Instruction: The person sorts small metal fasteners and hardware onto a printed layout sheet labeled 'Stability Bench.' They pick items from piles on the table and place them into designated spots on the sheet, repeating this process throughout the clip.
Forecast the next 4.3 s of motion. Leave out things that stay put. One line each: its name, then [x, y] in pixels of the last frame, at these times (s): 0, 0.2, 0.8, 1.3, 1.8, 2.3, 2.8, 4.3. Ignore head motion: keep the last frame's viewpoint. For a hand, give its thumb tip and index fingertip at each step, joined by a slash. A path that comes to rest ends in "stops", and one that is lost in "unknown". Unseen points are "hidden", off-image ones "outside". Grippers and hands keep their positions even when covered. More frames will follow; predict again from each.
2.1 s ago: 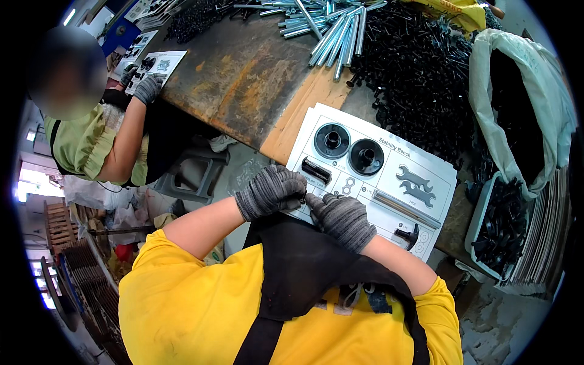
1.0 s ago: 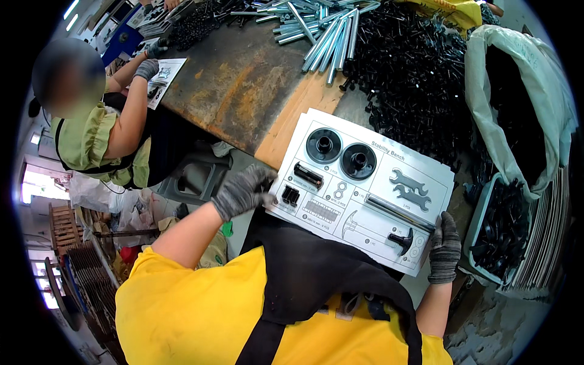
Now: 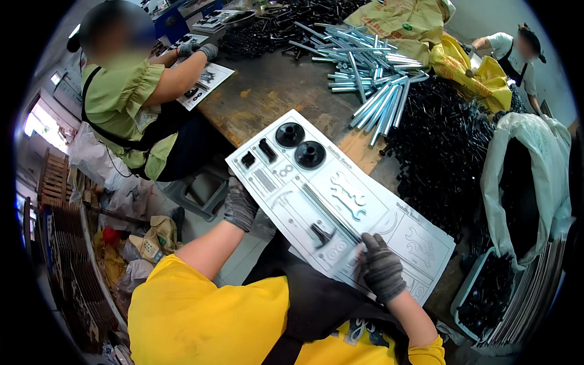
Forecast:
printed layout sheet with hardware: [308, 190] [281, 169] [260, 136] [265, 132] stops
stack of printed layout sheets: [411, 251] [411, 251] [411, 251] [376, 243] [375, 247] [375, 247] [375, 247] [384, 242]
left hand: [233, 174]/[250, 165] [240, 178]/[254, 171] [225, 146]/[232, 143] [341, 189]/[346, 165] [410, 214]/[423, 219] [415, 204]/[427, 206] [436, 180]/[444, 175] [312, 214]/[320, 192]
right hand: [366, 255]/[368, 236] [337, 231]/[335, 212] [360, 233]/[358, 216] [421, 266]/[435, 250] [421, 222]/[439, 193] [427, 205]/[440, 177] [444, 179]/[456, 155] [422, 299]/[433, 289]

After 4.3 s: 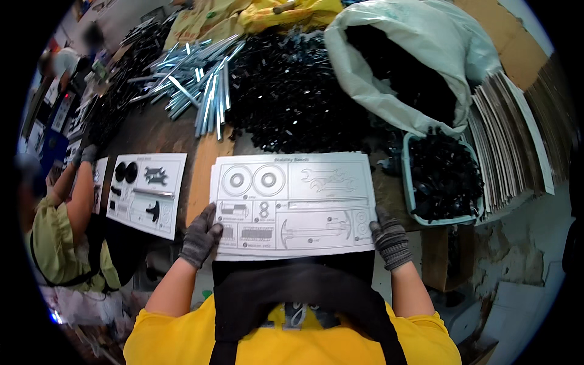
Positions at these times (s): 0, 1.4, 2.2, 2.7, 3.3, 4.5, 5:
stack of printed layout sheets: [294, 206] [294, 207] [240, 162] [240, 162] hidden hidden hidden
printed layout sheet: hidden [528, 136] [276, 225] [284, 213] [284, 205] [278, 207] [278, 207]
long black bolt: hidden hidden hidden hidden hidden [224, 176] [226, 219]
long black bolt: hidden hidden hidden hidden [299, 136] [281, 161] [262, 219]
left hand: [216, 229]/[210, 208] [224, 217]/[222, 199] [188, 207]/[193, 185] [261, 218]/[262, 188] [267, 211]/[268, 184] [213, 185]/[218, 170] [217, 225]/[210, 221]
right hand: [371, 226]/[376, 210] [543, 184]/[549, 167] [386, 236]/[380, 231] [342, 188]/[337, 177] [306, 138]/[309, 133] [281, 172]/[274, 162] [260, 225]/[264, 219]

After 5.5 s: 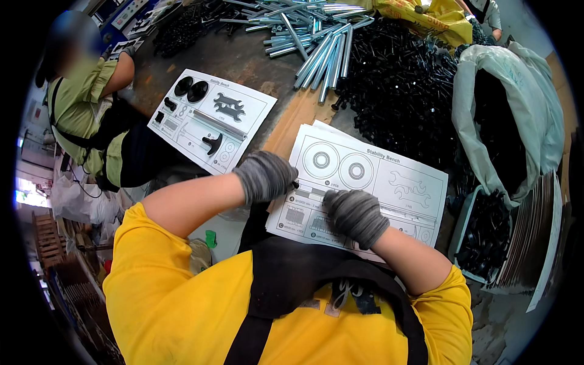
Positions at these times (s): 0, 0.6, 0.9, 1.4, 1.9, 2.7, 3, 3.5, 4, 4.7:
long black bolt: [295, 184] [310, 186] [312, 190] [314, 191] [320, 182] stops
long black bolt: [323, 200] [315, 200] [309, 201] [314, 197] [319, 188] stops
left hand: [285, 187]/[282, 180] [299, 184]/[304, 174] [298, 191]/[300, 179] [299, 198]/[301, 181] [297, 172]/[292, 143] [386, 119]/[397, 106] [389, 114]/[396, 108] [377, 126]/[382, 114] [285, 212]/[295, 209] [295, 217]/[306, 202]
right hand: [329, 210]/[335, 199] [329, 208]/[329, 196] [329, 209]/[328, 199] [326, 201]/[326, 188] [423, 207]/[435, 192] [415, 124]/[424, 104] [422, 123]/[423, 118] [417, 140]/[417, 133] [309, 221]/[308, 212] [310, 218]/[315, 209]

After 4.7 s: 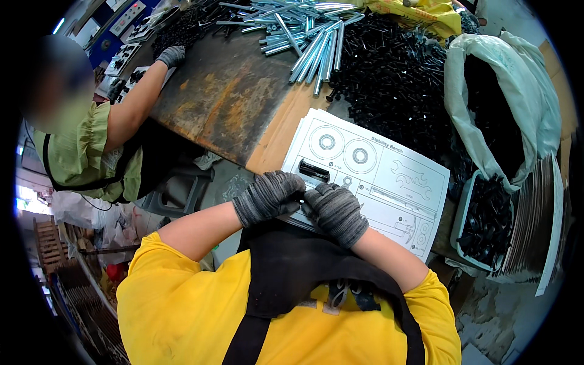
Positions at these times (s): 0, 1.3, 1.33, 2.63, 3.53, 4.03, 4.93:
silver metal rod: hidden [302, 63] [300, 62] [408, 204] stops
left hand: [294, 207]/[303, 190] [296, 76]/[289, 66] [296, 75]/[289, 66] [367, 196]/[371, 187] [367, 194]/[370, 185] [363, 206]/[369, 188] [366, 204]/[369, 190]
right hand: [309, 207]/[313, 198] [423, 207]/[422, 198] [443, 205]/[442, 196] [416, 234]/[423, 220] [403, 234]/[409, 222] [483, 133]/[487, 127] [486, 111]/[486, 97]

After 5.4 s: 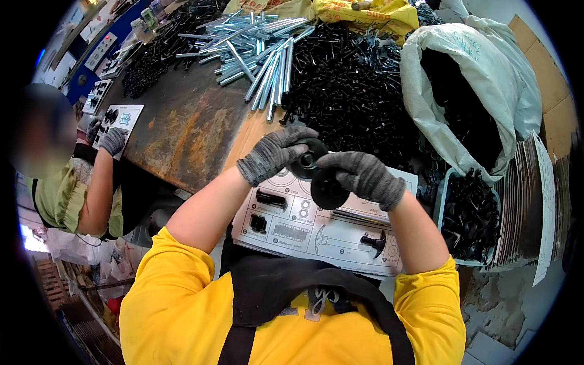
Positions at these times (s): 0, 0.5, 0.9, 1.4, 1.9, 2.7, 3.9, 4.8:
black plastic disc: [308, 159] [284, 172] stops
black plastic disc: [329, 189] [315, 178] stops
pair of flat metal wrenches: hidden hidden hidden hidden hidden [357, 44] [366, 188] [194, 138]
left hand: [309, 150]/[314, 133] [285, 174]/[292, 161] [300, 142]/[299, 123] [367, 61]/[358, 55] [358, 60]/[346, 58] [357, 51]/[352, 47] [351, 180]/[353, 173] [317, 172]/[324, 152]
right hand: [338, 176]/[320, 162] [317, 183]/[316, 170] [350, 144]/[352, 130] [342, 166]/[343, 164] [339, 164]/[342, 163] [340, 164]/[343, 165] [383, 211]/[392, 196] [410, 180]/[414, 167]

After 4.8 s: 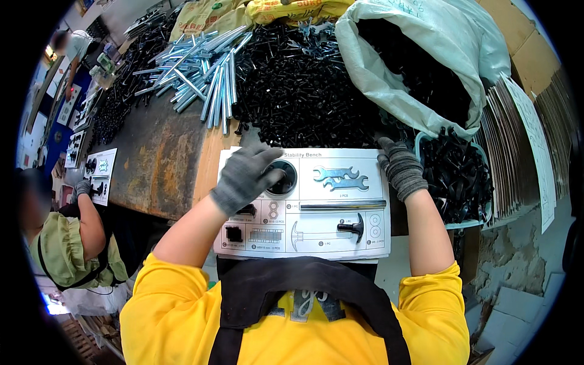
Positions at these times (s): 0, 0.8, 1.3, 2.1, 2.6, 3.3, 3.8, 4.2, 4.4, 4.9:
printed layout sheet: [303, 203] [294, 202] [210, 195] [163, 186] [154, 181] stops
silver metal rod: hidden hidden hidden hidden hidden [208, 91] [343, 208] stops
black T-handle knob: hidden hidden hidden hidden hidden hidden hidden [430, 161] [374, 227] [352, 222]
left hand: [277, 171]/[279, 151] [218, 248]/[217, 229] [144, 214]/[147, 209] [119, 215]/[119, 213] [176, 133]/[167, 121] [213, 108]/[211, 113] [316, 213]/[312, 205] [297, 211]/[299, 201] [296, 207]/[302, 197] [291, 194]/[297, 183]
right hand: [381, 157]/[383, 142] [387, 153]/[386, 143] [285, 151]/[285, 146] [195, 147]/[198, 143] [232, 178]/[227, 172] [442, 166]/[447, 156] [433, 145]/[427, 136] [433, 156]/[430, 146] [374, 213]/[377, 211] [354, 229]/[366, 227]

